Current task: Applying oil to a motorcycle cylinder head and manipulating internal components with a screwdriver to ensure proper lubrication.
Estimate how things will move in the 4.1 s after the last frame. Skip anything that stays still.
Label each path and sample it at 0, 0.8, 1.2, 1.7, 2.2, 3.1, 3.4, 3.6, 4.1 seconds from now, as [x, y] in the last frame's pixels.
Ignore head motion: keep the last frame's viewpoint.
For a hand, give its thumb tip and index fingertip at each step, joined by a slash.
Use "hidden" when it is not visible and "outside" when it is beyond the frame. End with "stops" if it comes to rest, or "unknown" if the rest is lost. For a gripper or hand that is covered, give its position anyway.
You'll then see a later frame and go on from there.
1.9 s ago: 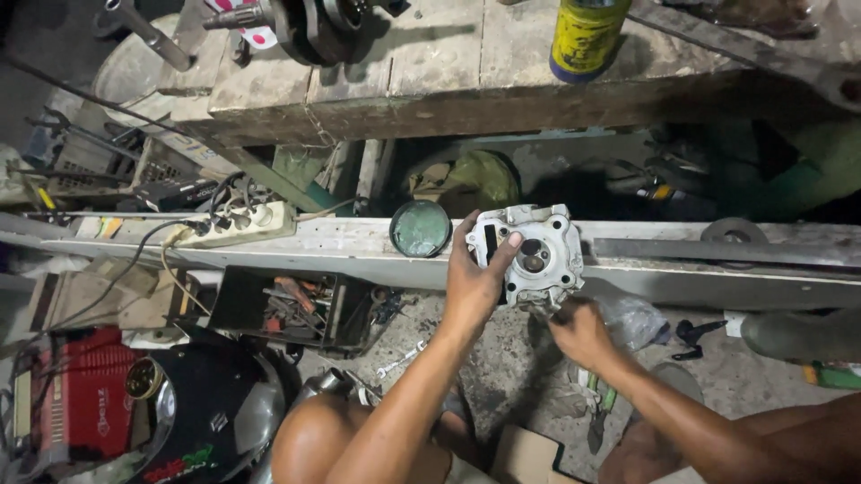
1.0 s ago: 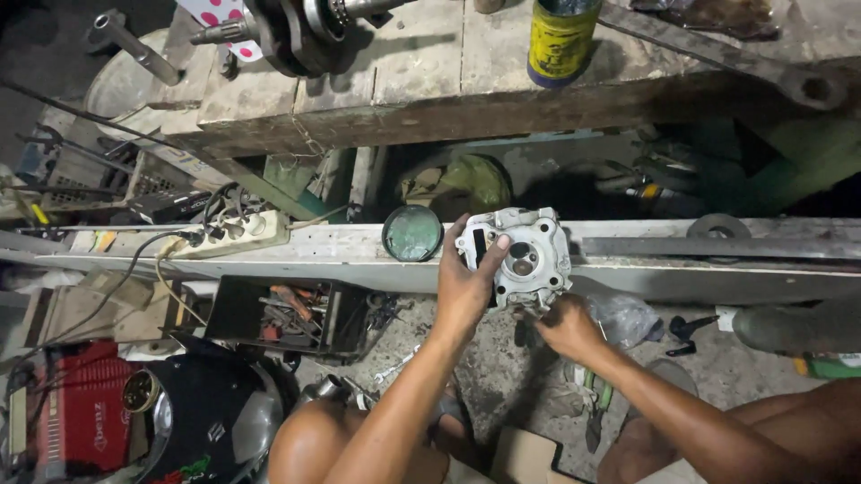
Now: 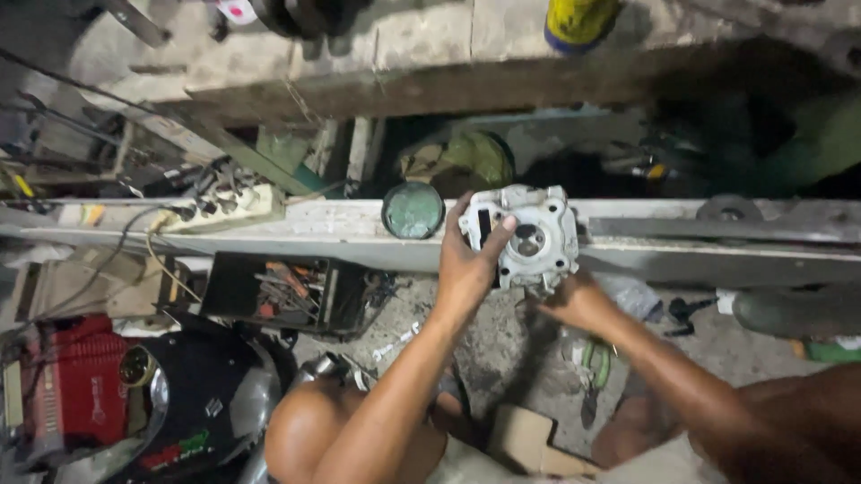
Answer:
oil bottle with yellow cap and red label: hidden [581, 318] [630, 308] [644, 250] [645, 230] [642, 251] [633, 257] [632, 259] [644, 255]
screwdriver with dark brown handle: [515, 307] [510, 310] [490, 316] [481, 329] [482, 328] [494, 315] hidden hidden hidden
left hand: [511, 219]/[465, 195] [510, 231]/[464, 202] [495, 231]/[466, 198] [497, 225]/[468, 196] [498, 227]/[465, 195] [493, 212]/[473, 190] stops
right hand: [552, 315]/[566, 303] [588, 330]/[591, 290] [604, 302]/[607, 244] [565, 281]/[573, 214] [570, 256]/[573, 203] [578, 255]/[539, 224] [562, 250]/[540, 226] [560, 252]/[540, 230] [571, 256]/[545, 223]

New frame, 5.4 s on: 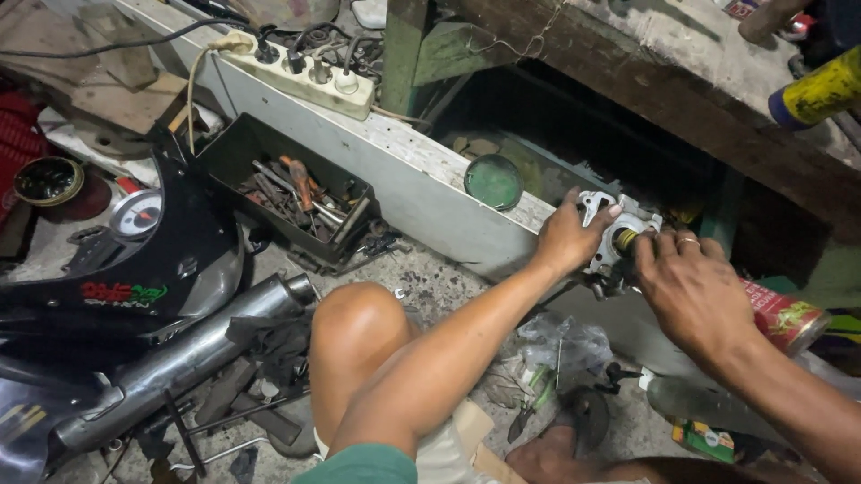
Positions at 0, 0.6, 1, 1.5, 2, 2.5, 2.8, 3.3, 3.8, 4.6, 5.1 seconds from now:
silver motorcycle cylinder head: [618, 238] [618, 237] [620, 239] [621, 238] [624, 236] [626, 239] [627, 238] [631, 239] [636, 239] stops
oil bottle with yellow cap and red label: [729, 289] [731, 290] [743, 289] [751, 291] [635, 334] [543, 318] [535, 311] [557, 309] stops
screwdriver with dark brown handle: hidden hidden hidden hidden hidden [572, 287] [579, 289] [587, 303] hidden hidden hidden
left hand: [618, 206]/[574, 188] [618, 205]/[574, 187] [618, 205]/[575, 187] [617, 203]/[573, 186] [619, 202]/[576, 185] [627, 203]/[581, 191] [630, 203]/[582, 190] [638, 201]/[584, 188] [647, 205]/[598, 185] stops
right hand: [661, 268]/[654, 252] [665, 264]/[655, 247] [675, 263]/[671, 251] [677, 270]/[682, 241] [643, 302]/[666, 295] [541, 327]/[556, 310] [540, 318]/[550, 298] [567, 300]/[575, 309] [556, 292]/[574, 312] [549, 302]/[555, 307] [549, 302]/[554, 308]

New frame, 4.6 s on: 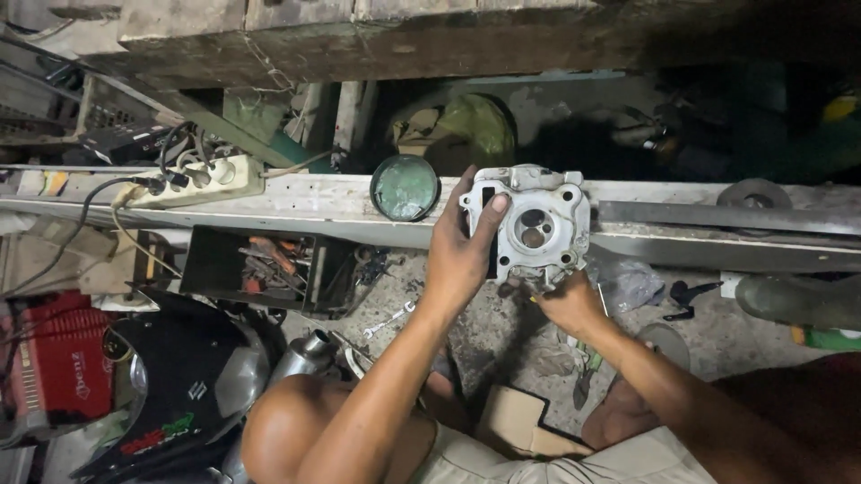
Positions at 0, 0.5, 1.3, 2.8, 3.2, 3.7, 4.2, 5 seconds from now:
silver motorcycle cylinder head: [530, 226] [532, 228] [533, 231] [532, 229] [532, 228] [539, 231] [545, 234] [472, 220]
screwdriver with dark brown handle: hidden hidden hidden hidden hidden [555, 281] [554, 263] [552, 261]
left hand: [501, 197]/[468, 169] [507, 202]/[471, 169] [504, 205]/[471, 170] [502, 201]/[469, 171] [509, 203]/[469, 168] [516, 211]/[441, 164] [572, 308]/[528, 171] [496, 287]/[418, 160]
right hand: [526, 284]/[534, 289] [527, 284]/[534, 288] [521, 281]/[531, 286] [524, 288]/[536, 293] [524, 287]/[537, 293] [542, 301]/[543, 300] [543, 294]/[549, 292] [535, 262]/[532, 256]

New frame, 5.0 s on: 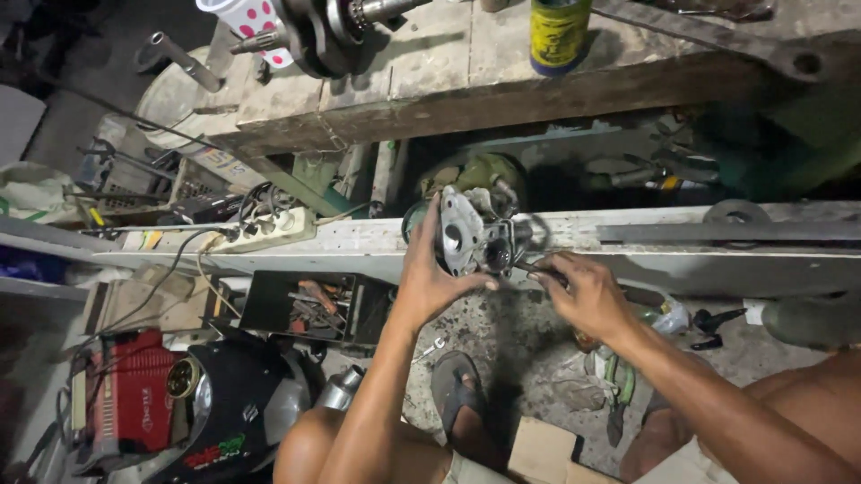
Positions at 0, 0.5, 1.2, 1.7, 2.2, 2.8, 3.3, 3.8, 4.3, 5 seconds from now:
silver motorcycle cylinder head: [478, 235] [446, 247] stops
screwdriver with dark brown handle: [554, 276] [586, 268] [587, 259] [577, 257] [590, 267] [588, 258] [575, 255] [582, 258] [566, 265] [604, 256]
left hand: [500, 289]/[434, 191] [467, 301]/[400, 227] [468, 291]/[406, 218] [468, 288]/[400, 218] [469, 292]/[398, 223] [468, 294]/[399, 224] [468, 291]/[397, 223] [468, 287]/[396, 219] stops
right hand: [540, 277]/[537, 272] [524, 282]/[524, 279] [530, 270]/[529, 264] [556, 267]/[536, 254] [560, 270]/[540, 263] [545, 270]/[541, 257] [548, 270]/[542, 256] [545, 269]/[544, 259] [555, 281]/[549, 260] [642, 239]/[643, 244]

